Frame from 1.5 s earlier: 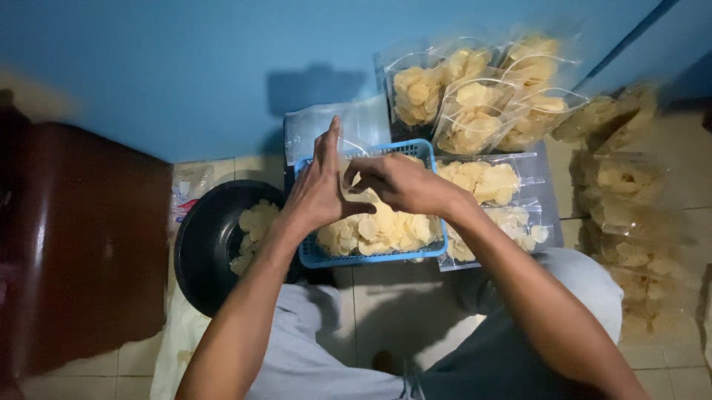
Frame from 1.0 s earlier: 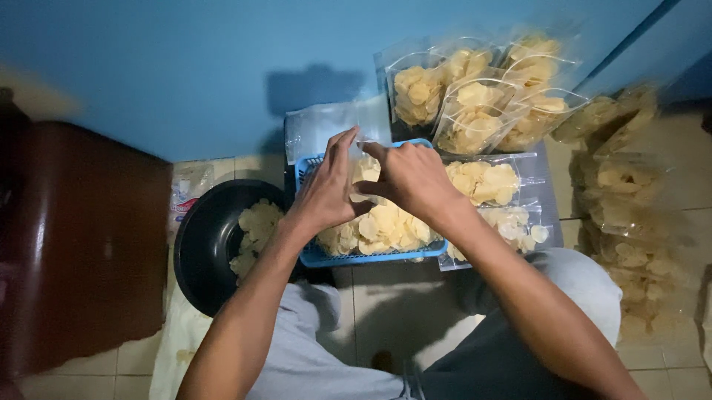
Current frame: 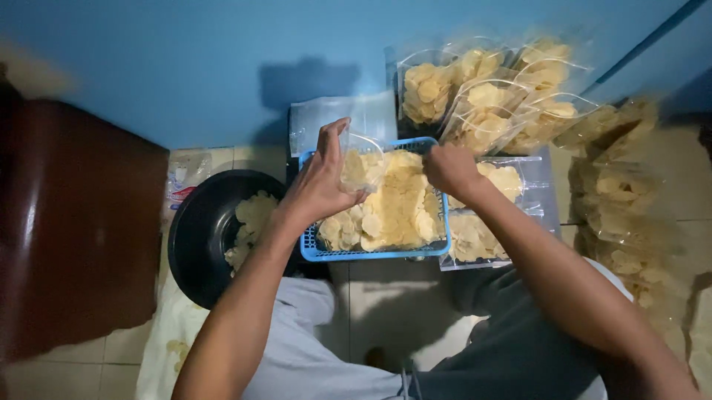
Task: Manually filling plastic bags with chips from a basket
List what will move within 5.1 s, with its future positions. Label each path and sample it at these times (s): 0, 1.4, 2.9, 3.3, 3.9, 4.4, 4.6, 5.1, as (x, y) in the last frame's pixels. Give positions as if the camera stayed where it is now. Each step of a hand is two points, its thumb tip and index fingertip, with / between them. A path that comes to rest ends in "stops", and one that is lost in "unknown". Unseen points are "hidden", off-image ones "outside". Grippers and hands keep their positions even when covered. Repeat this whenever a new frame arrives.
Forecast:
left hand: (365, 197)/(351, 124) (364, 194)/(354, 122) (369, 193)/(356, 117) (368, 190)/(348, 116) (368, 190)/(350, 115) (365, 189)/(349, 116) (366, 182)/(351, 112) (366, 188)/(350, 115)
right hand: (425, 167)/(437, 168) (404, 176)/(406, 168) (368, 136)/(374, 105) (373, 140)/(363, 132) (391, 214)/(394, 195) (381, 213)/(379, 206) (384, 223)/(387, 216) (407, 180)/(405, 168)

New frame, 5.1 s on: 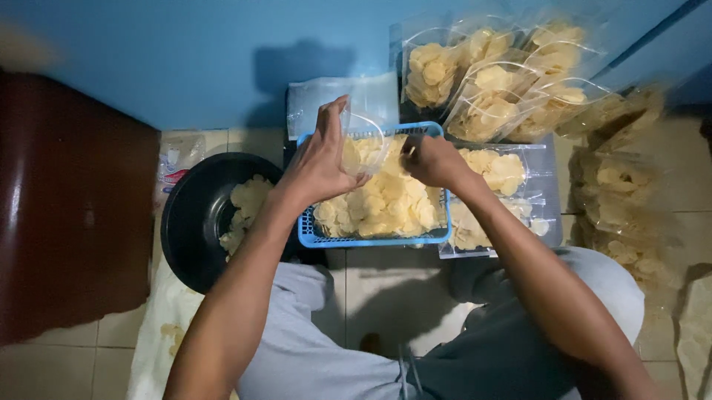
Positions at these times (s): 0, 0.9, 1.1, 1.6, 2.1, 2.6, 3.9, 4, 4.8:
right hand: (408, 168)/(405, 156) (386, 125)/(384, 109) (368, 123)/(365, 112) (412, 191)/(422, 180) (406, 177)/(405, 173) (408, 174)/(410, 172) (395, 187)/(396, 183) (399, 173)/(400, 168) (386, 110)/(383, 105)

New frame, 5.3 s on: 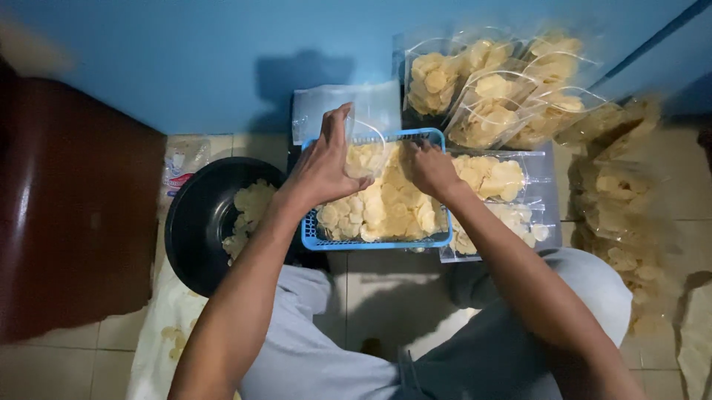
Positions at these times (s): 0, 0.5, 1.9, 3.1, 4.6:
right hand: (417, 173)/(411, 150) (408, 172)/(410, 175) (414, 175)/(415, 168) (413, 162)/(423, 161) (363, 134)/(373, 126)

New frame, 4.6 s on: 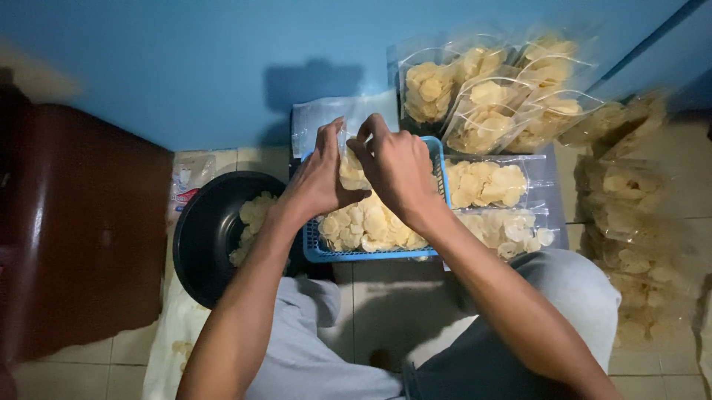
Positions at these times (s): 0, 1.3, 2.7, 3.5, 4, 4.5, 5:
clear plastic zip bag with chips: (353, 162) (332, 140) (347, 159) stops
left hand: (368, 190)/(346, 122) (366, 167)/(303, 92) (363, 178)/(328, 109) stops
right hand: (358, 147)/(367, 139) (367, 113)/(347, 104) (406, 183)/(406, 179) (412, 176)/(407, 166) (412, 184)/(411, 182) (411, 192)/(414, 180) (412, 191)/(404, 183)

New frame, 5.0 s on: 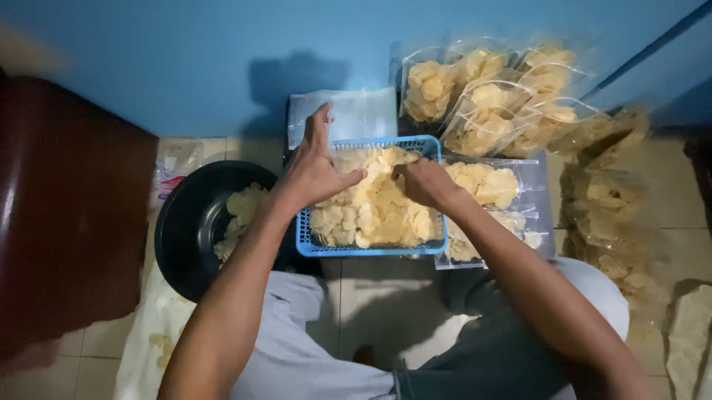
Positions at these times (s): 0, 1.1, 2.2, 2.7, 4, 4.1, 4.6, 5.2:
clear plastic zip bag with chips: (349, 150) (362, 151) (342, 137) (334, 128) (354, 149) stops
left hand: (363, 171)/(332, 101) (377, 189)/(347, 107) (363, 166)/(317, 90) (355, 150)/(306, 87) (367, 174)/(329, 99) stops
right hand: (408, 188)/(400, 181) (406, 126)/(400, 94) (413, 90)/(408, 103) (437, 176)/(447, 169) (414, 221)/(416, 212) (410, 206)/(412, 199) (419, 177)/(424, 169) (415, 181)/(422, 177)

